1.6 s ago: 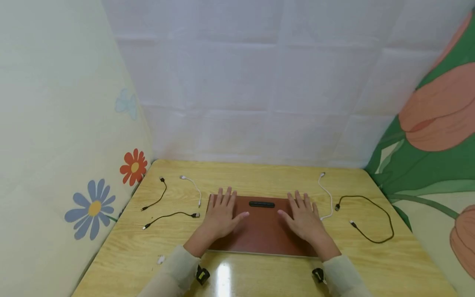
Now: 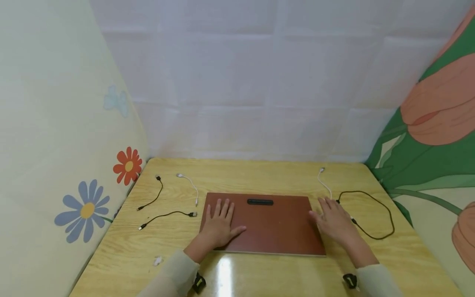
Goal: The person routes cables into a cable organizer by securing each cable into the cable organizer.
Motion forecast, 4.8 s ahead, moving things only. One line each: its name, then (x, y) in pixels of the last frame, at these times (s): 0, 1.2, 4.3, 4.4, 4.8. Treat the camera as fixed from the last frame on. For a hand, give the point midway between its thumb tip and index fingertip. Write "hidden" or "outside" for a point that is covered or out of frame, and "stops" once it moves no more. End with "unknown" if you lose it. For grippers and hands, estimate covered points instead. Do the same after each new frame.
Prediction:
right hand: (318, 207) (351, 216) unknown

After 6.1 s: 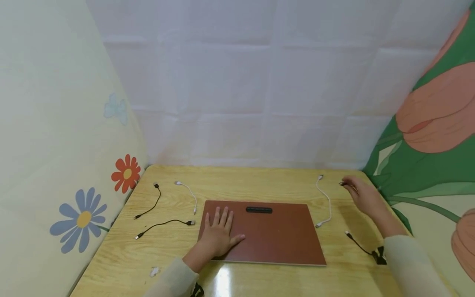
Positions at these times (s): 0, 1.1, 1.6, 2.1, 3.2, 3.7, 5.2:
long black USB cable: (365, 250) (350, 232) (342, 241) (324, 243) (304, 246) (300, 247) (289, 252)
right hand: (348, 186) (345, 172) (329, 181) (312, 189) (282, 202) (275, 203) (272, 205)

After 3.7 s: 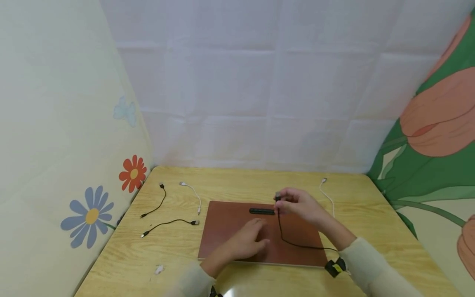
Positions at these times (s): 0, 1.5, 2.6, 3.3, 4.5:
long black USB cable: (303, 247) (292, 253) (294, 255) stops
left hand: (271, 233) (277, 239) (275, 243) (274, 245) (274, 249)

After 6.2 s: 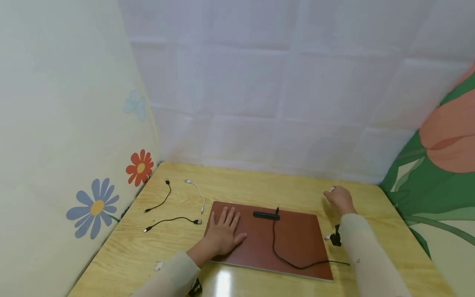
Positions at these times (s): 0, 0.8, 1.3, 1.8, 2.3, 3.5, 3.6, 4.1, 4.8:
longer white USB cable: (332, 189) (332, 190) (330, 237) (350, 208) (342, 198) (279, 202) (274, 201) (267, 196) (268, 220)
right hand: (334, 198) (336, 197) (340, 200) (347, 185) (338, 170) (281, 170) (277, 172) (277, 169) (277, 185)

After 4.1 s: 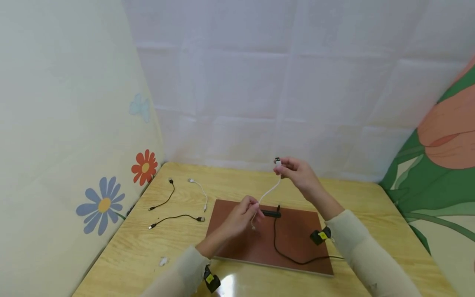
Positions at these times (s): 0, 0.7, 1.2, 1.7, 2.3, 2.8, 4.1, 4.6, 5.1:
longer white USB cable: (268, 192) (266, 216) (269, 235) (272, 232) (270, 232) (270, 236) (260, 245) stops
short black USB cable: (177, 217) (177, 217) (177, 217) (177, 217) (177, 217) (177, 217) (177, 217) (177, 217) (164, 221)
left hand: (262, 208) (268, 234) (268, 247) (271, 250) (266, 255) (267, 257) (259, 260) (229, 234) (196, 218)
right hand: (278, 166) (278, 183) (277, 200) (277, 204) (275, 208) (274, 208) (287, 207) (288, 219) (288, 225)

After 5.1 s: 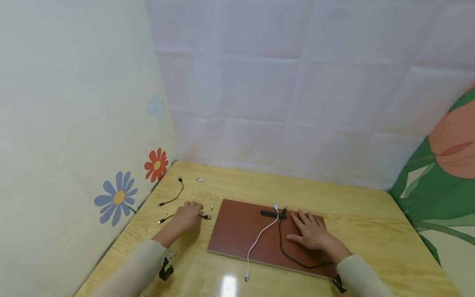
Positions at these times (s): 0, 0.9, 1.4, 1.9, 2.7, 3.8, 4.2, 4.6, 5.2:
short black USB cable: (172, 216) (194, 216) (194, 213) (201, 204) (217, 198) (245, 192) (250, 199) (253, 205) (258, 220)
left hand: (202, 215) (190, 219) (188, 215) (197, 208) (213, 203) (242, 197) (248, 204) (253, 211) (253, 229)

